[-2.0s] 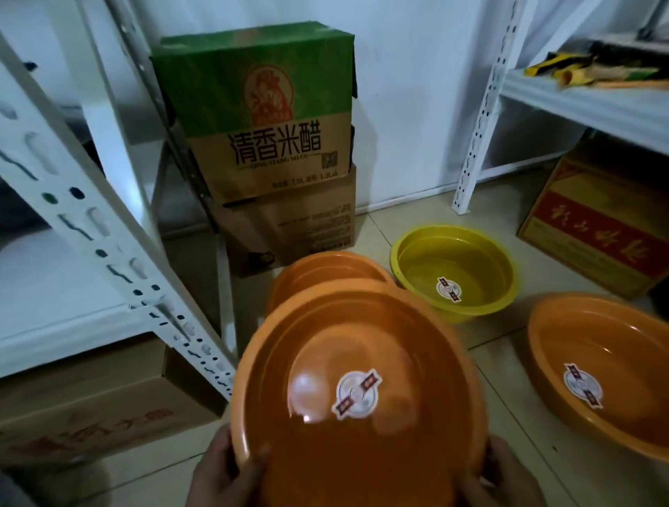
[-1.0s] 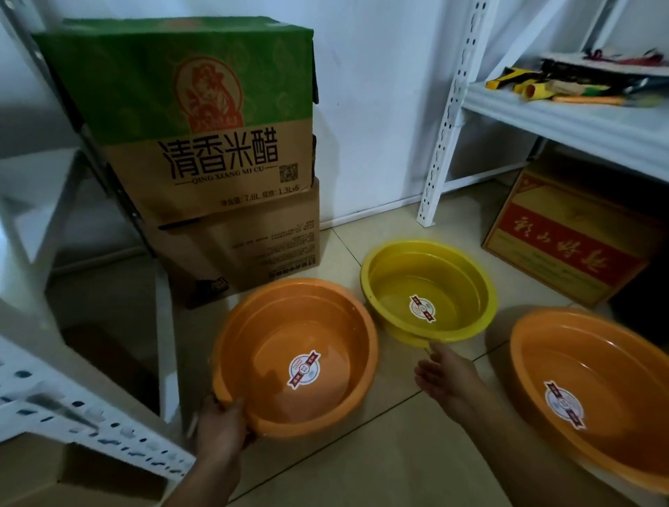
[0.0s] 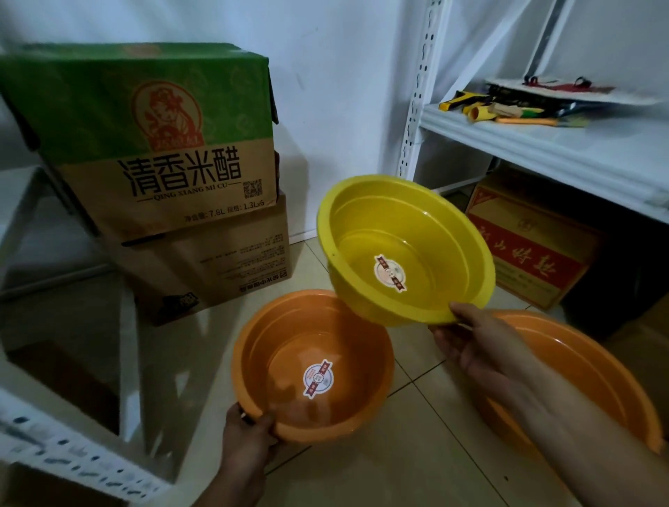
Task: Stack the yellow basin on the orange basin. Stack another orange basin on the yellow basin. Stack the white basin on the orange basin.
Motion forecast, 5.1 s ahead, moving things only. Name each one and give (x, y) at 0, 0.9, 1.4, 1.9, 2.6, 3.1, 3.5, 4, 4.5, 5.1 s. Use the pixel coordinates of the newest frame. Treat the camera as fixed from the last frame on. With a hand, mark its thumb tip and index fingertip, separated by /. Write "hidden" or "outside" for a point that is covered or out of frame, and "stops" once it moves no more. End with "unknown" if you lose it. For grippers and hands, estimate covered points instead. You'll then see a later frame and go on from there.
yellow plastic basin: (405, 251) (333, 363) (347, 367) (390, 382) (430, 493) hidden hidden hidden hidden hidden
orange plastic basin: (575, 382) (575, 382) (567, 396) (592, 328) (457, 408) (453, 422) (459, 425) (533, 478) outside outside
white plastic basin: hidden outside outside outside outside outside outside outside (641, 444) (539, 468)
left hand: (278, 403)/(264, 394) (291, 400)/(290, 393) (303, 408)/(301, 393) (343, 422)/(339, 403) (349, 407)/(370, 425) (395, 436)/(401, 432) (410, 454)/(411, 449) (467, 501)/(467, 478) outside outside/(492, 490)
right hand: (445, 305)/(437, 307) (409, 416)/(408, 450) (587, 449)/(583, 452) (647, 408)/(636, 405) (536, 469)/(521, 472) (518, 499)/outside outside outside outside outside

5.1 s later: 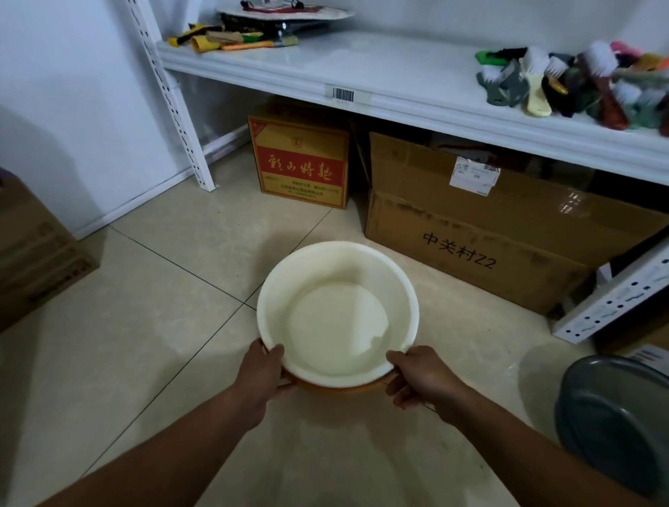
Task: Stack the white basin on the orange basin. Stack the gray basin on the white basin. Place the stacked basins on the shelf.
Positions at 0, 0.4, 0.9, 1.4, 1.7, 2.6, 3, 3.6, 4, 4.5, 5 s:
orange plastic basin: hidden hidden hidden hidden hidden hidden hidden hidden hidden (398, 41) (392, 28)
orange plastic basin: hidden hidden hidden hidden hidden hidden hidden hidden (381, 312) (396, 74) (389, 61)
orange plastic basin: (337, 389) (351, 389) (393, 396) (437, 413) (439, 422) (421, 417) (426, 419) (407, 405) (383, 304) (400, 16) (393, 9)
white plastic basin: (338, 314) (331, 313) (356, 316) (396, 328) (400, 346) (430, 340) (432, 340) (409, 320) (385, 218) (400, 9) (392, 1)
gray translucent basin: (617, 423) (617, 423) outside outside (620, 287) (458, 339) (455, 338) (429, 312) (408, 194) outside outside
left hand: (279, 347)/(281, 339) (282, 342)/(279, 332) (318, 344)/(310, 325) (355, 349)/(348, 328) (375, 354)/(365, 334) (368, 330)/(374, 330) (379, 341)/(370, 321) (343, 316)/(333, 297) (287, 190)/(288, 184) outside outside
right hand: (390, 352)/(390, 371) (532, 414)/(514, 421) (654, 488)/(646, 494) (665, 459)/(651, 450) (619, 366)/(598, 361) (503, 359)/(522, 342) (500, 379)/(497, 380) (483, 348)/(474, 344) (508, 234)/(463, 236) outside outside

